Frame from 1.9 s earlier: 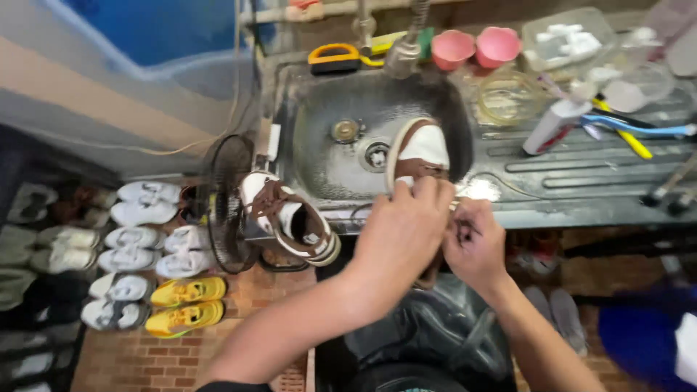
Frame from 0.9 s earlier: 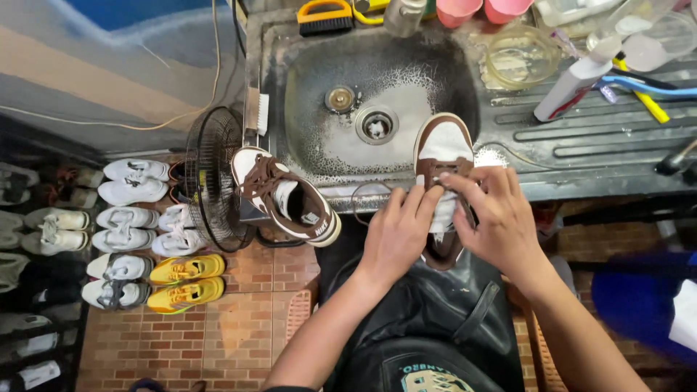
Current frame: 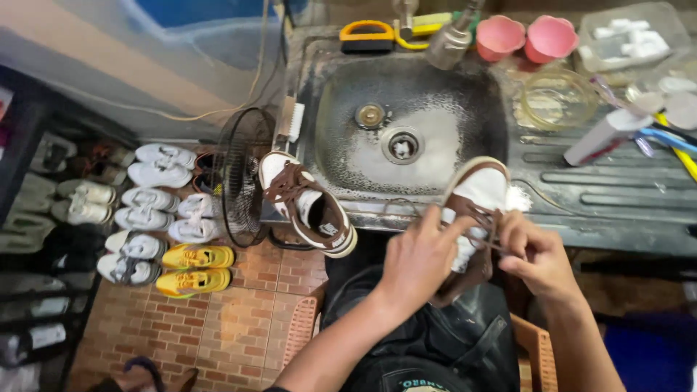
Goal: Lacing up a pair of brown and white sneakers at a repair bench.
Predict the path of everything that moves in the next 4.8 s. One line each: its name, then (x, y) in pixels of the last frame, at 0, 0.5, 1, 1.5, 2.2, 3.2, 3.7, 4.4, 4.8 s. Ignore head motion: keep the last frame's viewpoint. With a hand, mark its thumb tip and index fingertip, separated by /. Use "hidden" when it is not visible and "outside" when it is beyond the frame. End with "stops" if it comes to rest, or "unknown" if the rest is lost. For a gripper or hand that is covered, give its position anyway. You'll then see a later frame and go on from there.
brown and white sneaker: (470, 226) (461, 228) (452, 224) (459, 226) (456, 225) (472, 228) (496, 227) (500, 217) (467, 216)
brown shoelace: (482, 223) (479, 226) (491, 210) (468, 215) (458, 209) (470, 229) (452, 233) (495, 208) (474, 195)
left hand: (449, 240)/(467, 220) (438, 234)/(455, 212) (437, 233)/(453, 208) (444, 240)/(439, 202) (434, 231)/(432, 200) (453, 250)/(420, 250) (356, 194)/(361, 225) (447, 250)/(404, 219) (442, 223)/(450, 202)
right hand: (495, 262)/(516, 262) (624, 289)/(547, 294) (625, 271)/(638, 285) (587, 250)/(552, 246) (521, 279)/(521, 287) (509, 255)/(530, 261) (542, 251)/(565, 259) (524, 254)/(550, 264) (503, 243)/(513, 252)

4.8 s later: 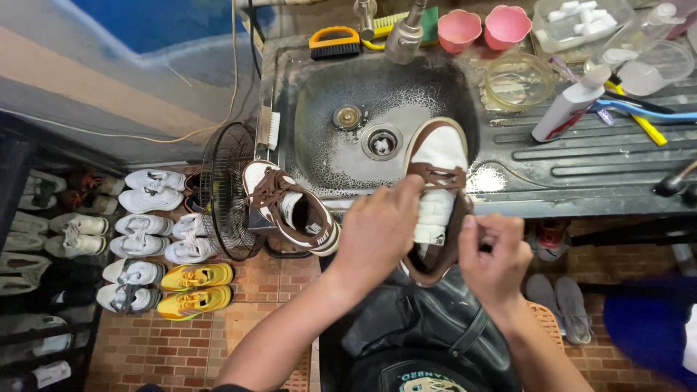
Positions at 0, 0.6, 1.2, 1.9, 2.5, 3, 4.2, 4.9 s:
brown and white sneaker: (437, 198) (449, 192) (435, 216) (436, 209) (457, 207) (436, 215) (445, 202) (490, 194)
brown shoelace: (438, 177) (445, 190) (460, 208) (466, 201) (466, 200) (453, 197) (462, 193) (459, 189)
left hand: (412, 207)/(417, 187) (424, 214)/(427, 202) (405, 197)/(399, 178) (403, 189)/(400, 170) (439, 215)/(440, 203) (405, 199)/(404, 186) (425, 210)/(383, 216) (382, 204)/(325, 203)
right hand: (474, 221)/(484, 228) (452, 204)/(450, 207) (671, 275)/(549, 275) (673, 302)/(678, 317) (452, 211)/(459, 207) (533, 228)/(527, 245) (496, 213)/(503, 220) (540, 209)/(551, 210)

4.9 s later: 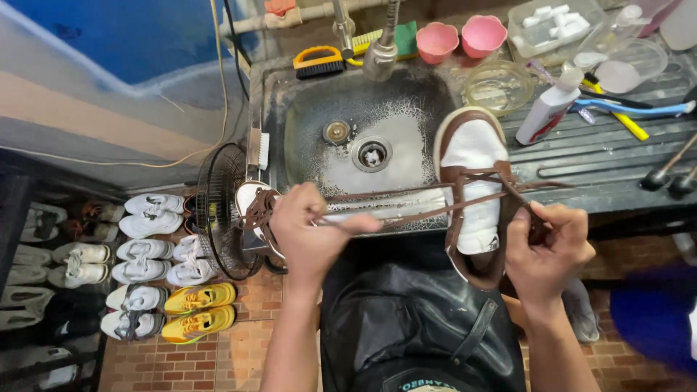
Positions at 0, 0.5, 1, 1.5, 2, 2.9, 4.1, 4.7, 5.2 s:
brown and white sneaker: (476, 196) (485, 195) (434, 209) (451, 204) (444, 223) (424, 220) (398, 187) (433, 192) (414, 191)
brown shoelace: (441, 196) (446, 186) (433, 196) (446, 204) (444, 213) (427, 210) (425, 192) (420, 177) (429, 188)
left hand: (367, 215)/(311, 218) (316, 203)/(310, 195) (413, 239)/(404, 214) (417, 231)/(425, 211) (416, 254)/(414, 225) (392, 218)/(391, 207) (355, 176)/(354, 179) (404, 202)/(395, 195) (377, 188)/(375, 186)
right hand: (525, 209)/(536, 209) (526, 217)/(539, 222) (460, 229)/(486, 212) (489, 208)/(490, 233) (449, 233)/(470, 224) (490, 271)/(455, 264) (564, 370)/(507, 326) (423, 197)/(432, 191) (471, 254)/(469, 261)

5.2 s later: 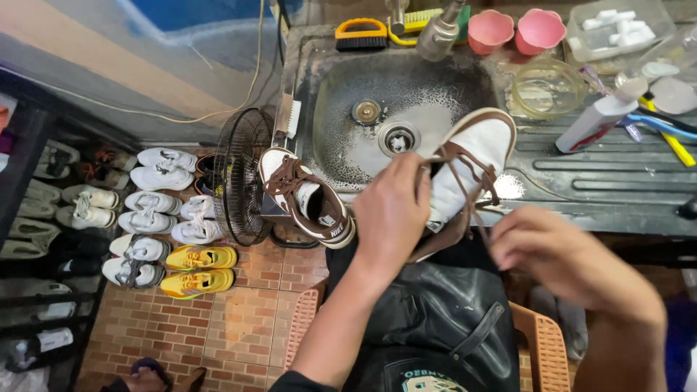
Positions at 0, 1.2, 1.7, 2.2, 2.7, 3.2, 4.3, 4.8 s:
brown and white sneaker: (460, 180) (455, 190) (459, 193) (479, 189) (510, 189) (460, 208) (433, 229) (447, 232)
brown shoelace: (470, 180) (474, 169) (442, 174) (461, 172) (475, 177) (480, 189) (473, 205) (483, 208)
white bottle with red label: (598, 119) (598, 119) (598, 119) (598, 119) (598, 119) (598, 119) outside hidden
left hand: (422, 171)/(419, 169) (445, 196)/(436, 208) (337, 167)/(423, 169) (371, 221)/(352, 221) (274, 218)/(316, 223) (449, 253)/(420, 232) (411, 238)/(399, 243) (423, 241)/(403, 255)
right hand: (504, 253)/(500, 259) (503, 192)/(509, 193) (508, 198)/(512, 198) (533, 193)/(539, 194) (574, 201)/(579, 202) (508, 236)/(517, 228) outside unknown

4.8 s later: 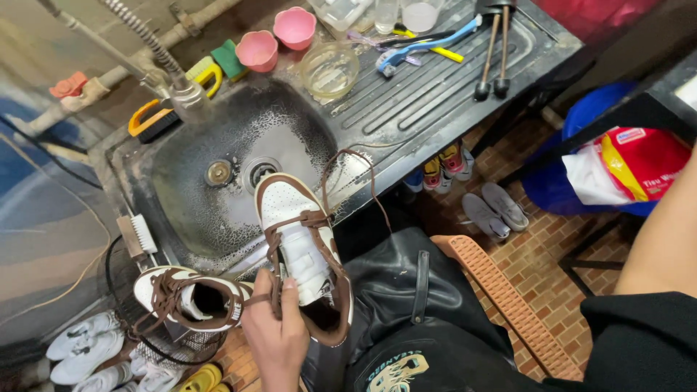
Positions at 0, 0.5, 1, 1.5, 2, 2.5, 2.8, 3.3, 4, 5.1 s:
brown and white sneaker: (305, 256) (293, 245) (280, 238) (268, 259) (232, 249) (260, 250) (229, 253) (191, 268) (252, 248) (280, 235)
brown shoelace: (319, 215) (297, 212) (276, 242) (360, 199) (354, 187) (346, 173) (353, 196) (346, 168) (301, 215) (380, 116)
left hand: (288, 281)/(282, 303) (293, 277)/(281, 283) (280, 286)/(251, 284) (262, 294)/(169, 299) (232, 316)/(180, 285) (258, 327)/(229, 279) (238, 326)/(206, 282) (199, 322)/(177, 302) (241, 294)/(221, 280) (290, 281)/(259, 261)

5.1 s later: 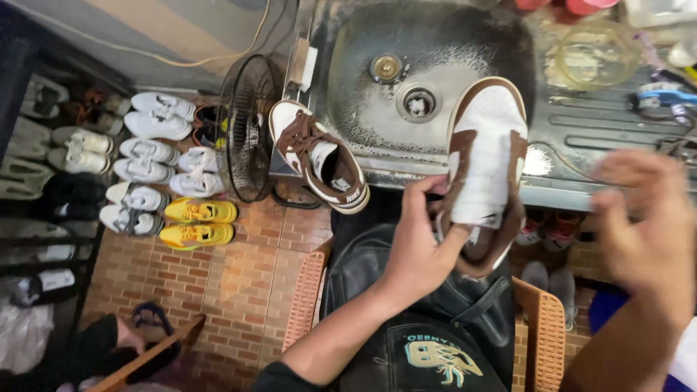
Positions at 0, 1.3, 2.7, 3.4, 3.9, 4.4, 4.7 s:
brown and white sneaker: (484, 174) (632, 170) stops
brown and white sneaker: (319, 156) (438, 162) (463, 164) (463, 169) stops
brown shoelace: (301, 135) (443, 156) (469, 159) (473, 162) (470, 159) stops
left hand: (463, 221)/(444, 180) (418, 193)/(410, 179) (467, 198)/(454, 189) (468, 169)/(463, 169) (465, 170)/(464, 172) (466, 171)/(466, 166) (462, 169)/(469, 165)
right hand: (590, 186)/(626, 155) (524, 166)/(509, 146) (468, 195)/(475, 178) (538, 212)/(509, 192) (550, 134)/(549, 147) (475, 163)/(478, 167) (474, 165)/(474, 163)

